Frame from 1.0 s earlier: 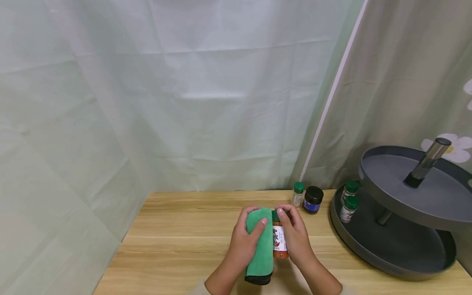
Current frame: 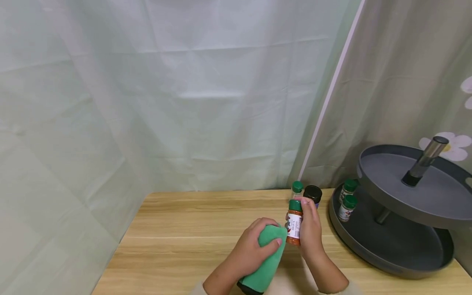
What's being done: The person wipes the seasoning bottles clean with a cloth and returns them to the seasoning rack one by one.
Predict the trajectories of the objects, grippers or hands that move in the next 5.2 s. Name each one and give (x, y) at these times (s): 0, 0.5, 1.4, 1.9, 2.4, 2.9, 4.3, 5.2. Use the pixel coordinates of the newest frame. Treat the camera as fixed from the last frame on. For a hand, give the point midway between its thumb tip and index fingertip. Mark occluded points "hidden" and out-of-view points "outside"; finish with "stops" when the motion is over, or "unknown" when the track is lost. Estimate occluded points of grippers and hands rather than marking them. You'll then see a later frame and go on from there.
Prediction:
green cloth with black edge: (265, 261) (260, 251) (266, 256) (268, 258) (262, 248) (259, 246) (260, 246) (263, 253)
red spice bottle with green cap: (294, 223) (282, 227) (287, 222) (289, 217) (279, 222) (278, 225) (278, 222) (285, 217)
left hand: (273, 233) (262, 219) (268, 224) (271, 226) (257, 215) (255, 213) (256, 214) (266, 221)
right hand: (292, 199) (277, 204) (283, 201) (286, 198) (274, 204) (270, 208) (268, 206) (280, 205)

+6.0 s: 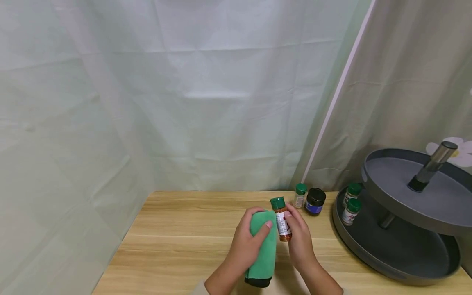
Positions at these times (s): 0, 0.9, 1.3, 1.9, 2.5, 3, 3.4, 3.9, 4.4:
red spice bottle with green cap: (282, 220) (281, 224) (290, 219) (287, 220) (277, 227) (284, 222) (287, 220) (280, 224) (276, 228)
left hand: (262, 217) (259, 215) (269, 224) (267, 221) (255, 212) (264, 218) (266, 221) (257, 213) (254, 211)
right hand: (278, 206) (278, 209) (289, 207) (282, 208) (267, 214) (276, 209) (285, 207) (272, 212) (267, 215)

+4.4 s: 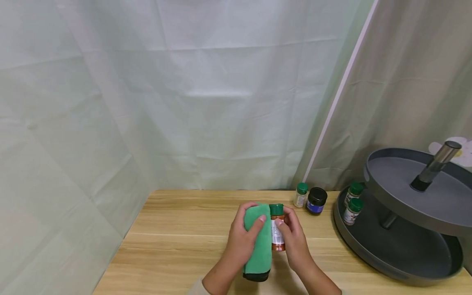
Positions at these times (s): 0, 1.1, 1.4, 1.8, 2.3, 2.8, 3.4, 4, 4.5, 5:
green cloth with black edge: (259, 243) (262, 247) (258, 242) (263, 247) (269, 257) (267, 254) (263, 242) (266, 249) (261, 243) (261, 241)
red spice bottle with green cap: (277, 228) (282, 224) (276, 227) (282, 226) (297, 219) (300, 214) (290, 214) (293, 211) (291, 212) (289, 215)
left hand: (255, 211) (260, 214) (253, 209) (261, 215) (274, 226) (268, 219) (254, 209) (262, 216) (255, 210) (253, 209)
right hand: (268, 214) (276, 210) (269, 214) (274, 211) (288, 205) (295, 202) (279, 208) (283, 206) (282, 207) (280, 209)

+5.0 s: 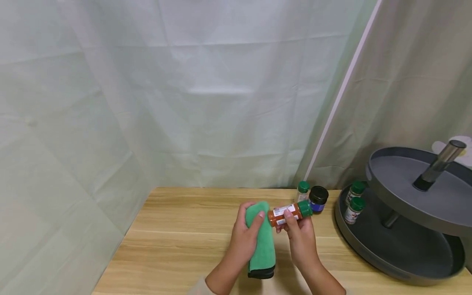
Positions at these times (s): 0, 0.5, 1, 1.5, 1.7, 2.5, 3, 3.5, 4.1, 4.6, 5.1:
green cloth with black edge: (262, 240) (267, 248) (263, 241) (263, 241) (265, 246) (258, 243) (249, 244) (244, 245) (244, 250) stops
red spice bottle with green cap: (290, 214) (295, 210) (291, 214) (291, 215) (292, 212) (309, 203) (326, 205) (346, 212) (370, 222) (369, 229) (367, 230)
left hand: (254, 208) (263, 215) (254, 208) (255, 209) (261, 214) (255, 210) (245, 211) (238, 215) (236, 220) stops
right hand: (281, 208) (286, 204) (281, 208) (282, 208) (284, 206) (298, 199) (314, 199) (336, 210) (363, 221) (361, 227) (361, 229)

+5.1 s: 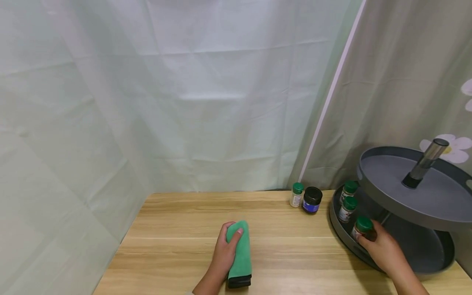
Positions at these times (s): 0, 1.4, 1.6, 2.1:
red spice bottle with green cap: (361, 229) (348, 211) (346, 209) hidden
right hand: (355, 228) (350, 209) (349, 206) (315, 199)

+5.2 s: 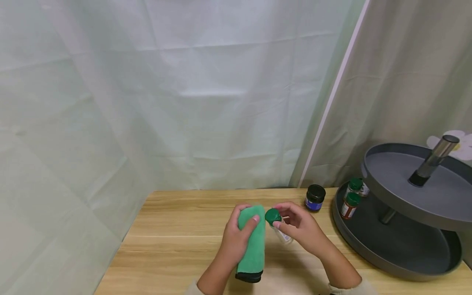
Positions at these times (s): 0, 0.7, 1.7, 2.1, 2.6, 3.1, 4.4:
left hand: (249, 212) (253, 215) (252, 216) (250, 215) (256, 220) (254, 218) (248, 214)
right hand: (267, 217) (264, 219) (257, 233) (260, 229) (265, 221) (267, 217) (260, 227)

